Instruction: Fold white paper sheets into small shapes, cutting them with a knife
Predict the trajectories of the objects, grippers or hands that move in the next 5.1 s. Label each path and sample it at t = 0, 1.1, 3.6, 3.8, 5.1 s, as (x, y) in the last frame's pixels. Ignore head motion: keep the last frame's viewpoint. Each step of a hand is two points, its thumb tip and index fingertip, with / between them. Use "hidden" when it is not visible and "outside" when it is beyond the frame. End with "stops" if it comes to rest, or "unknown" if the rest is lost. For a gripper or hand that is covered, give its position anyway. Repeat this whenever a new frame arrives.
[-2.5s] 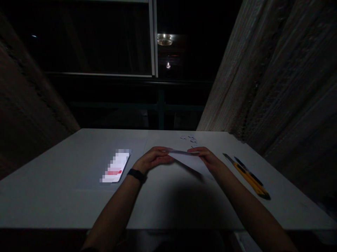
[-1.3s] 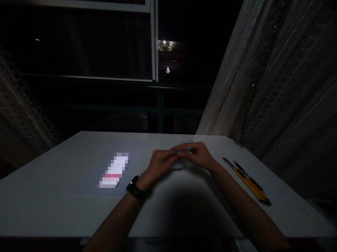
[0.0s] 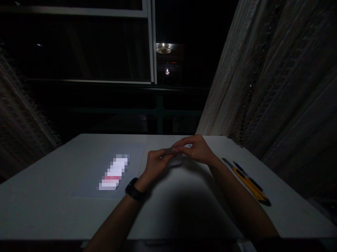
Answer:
folded white paper: (174, 157) (174, 165) (169, 169) (169, 169) (166, 167)
left hand: (175, 154)/(176, 151) (177, 157)/(176, 153) (171, 155)/(170, 159) (170, 156)/(170, 159) (168, 156)/(169, 158)
right hand: (174, 149)/(172, 150) (173, 140)/(176, 149) unknown

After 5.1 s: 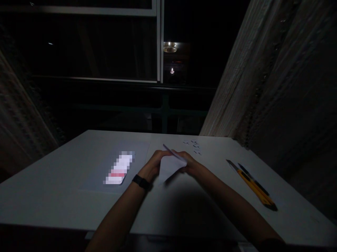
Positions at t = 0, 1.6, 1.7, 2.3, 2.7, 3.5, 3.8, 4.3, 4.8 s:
folded white paper: (171, 165) (169, 157) (169, 157) (168, 160) stops
left hand: (173, 154)/(174, 157) (163, 144)/(167, 154) (165, 145)/(169, 154) (170, 153)/(165, 156) (170, 152)/(165, 156) (169, 151)/(165, 154) stops
right hand: (172, 151)/(173, 161) (174, 149)/(177, 159) (175, 148)/(179, 159) (173, 153)/(178, 163) (173, 154)/(178, 164) (173, 157)/(178, 164) (173, 158)/(178, 166) stops

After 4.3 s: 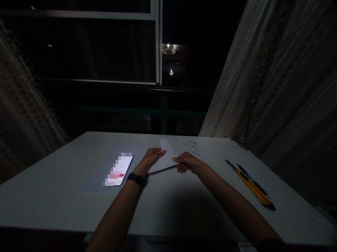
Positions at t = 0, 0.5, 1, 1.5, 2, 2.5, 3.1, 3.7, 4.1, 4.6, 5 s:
folded white paper: (166, 158) (165, 159) (166, 160) (167, 160) (168, 160) (169, 160) (175, 149) (177, 158) (177, 168) (177, 157) (179, 155)
left hand: (168, 151)/(164, 154) (168, 152)/(163, 154) (169, 151)/(166, 155) (170, 152)/(167, 155) (172, 154)/(167, 156) (172, 154)/(168, 157) (169, 152)/(174, 148) (178, 156)/(178, 156) (181, 162)/(179, 162) (177, 157)/(178, 158) (171, 156)/(178, 154)
right hand: (172, 159)/(177, 167) (172, 160)/(178, 168) (170, 162)/(175, 167) (171, 157)/(175, 163) (172, 156)/(176, 161) (174, 154)/(176, 157) (179, 149)/(176, 148) (181, 152)/(183, 156) (181, 151)/(184, 159) (184, 152)/(182, 152) (185, 154)/(184, 154)

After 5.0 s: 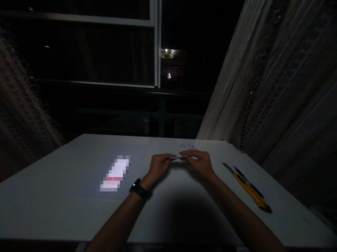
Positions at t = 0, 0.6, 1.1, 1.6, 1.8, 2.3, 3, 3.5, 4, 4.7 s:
folded white paper: (177, 158) (178, 157) (180, 159) (177, 168) (177, 168) (177, 169) (172, 176) (174, 171) (172, 175) (170, 178)
left hand: (169, 160)/(176, 157) (175, 160)/(179, 158) (173, 160)/(179, 159) (180, 161)/(177, 163) (175, 153)/(175, 164) (176, 160)/(175, 166) (176, 162)/(175, 166) (175, 158)/(176, 165) (177, 162)/(176, 167) (177, 165)/(177, 162)
right hand: (184, 157)/(182, 158) (186, 157)/(184, 159) (185, 158)/(182, 160) (182, 154)/(182, 159) (183, 152)/(186, 160) (183, 152)/(182, 158) (176, 159)/(177, 165) (176, 163)/(176, 166) (176, 163)/(177, 164) (176, 166)/(174, 165)

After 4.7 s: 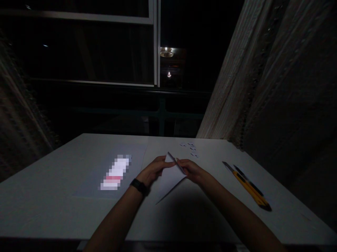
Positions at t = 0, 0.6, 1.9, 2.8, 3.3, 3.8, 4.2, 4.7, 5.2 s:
folded white paper: (170, 177) (173, 170) (170, 172) (166, 164) (168, 168) (173, 171) (173, 173) (173, 176) (175, 172)
left hand: (176, 164)/(176, 161) (174, 160)/(175, 158) (172, 159)/(170, 156) (170, 153)/(168, 155) (173, 160)/(171, 162) (174, 173)/(172, 170) (175, 176)/(172, 172) (177, 178)/(173, 174) (179, 171)/(174, 172)
right hand: (175, 165)/(174, 164) (176, 160)/(173, 162) (175, 162)/(178, 169) (173, 164)/(178, 170) (174, 165)/(178, 168) (175, 169)/(182, 170) (175, 167)/(183, 169) (176, 166)/(183, 167) (178, 166)/(187, 167)

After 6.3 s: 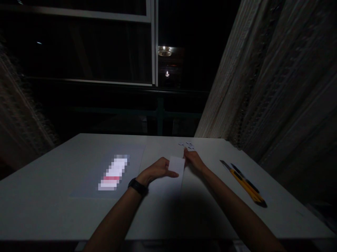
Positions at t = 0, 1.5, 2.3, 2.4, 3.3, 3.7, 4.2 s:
folded white paper: (173, 178) (166, 175) (181, 180) (183, 183) (193, 173) (184, 177) (182, 175)
left hand: (179, 176)/(178, 173) (164, 153)/(161, 154) (174, 166)/(173, 166) (176, 173)/(176, 173) (173, 158)/(174, 164) (177, 166)/(173, 170) (173, 164)/(175, 164)
right hand: (185, 149)/(184, 164) (175, 170)/(175, 171) (183, 172)/(185, 172) (183, 174)/(184, 174) (193, 163)/(193, 164) (193, 168)/(192, 168) (240, 174)/(243, 177)

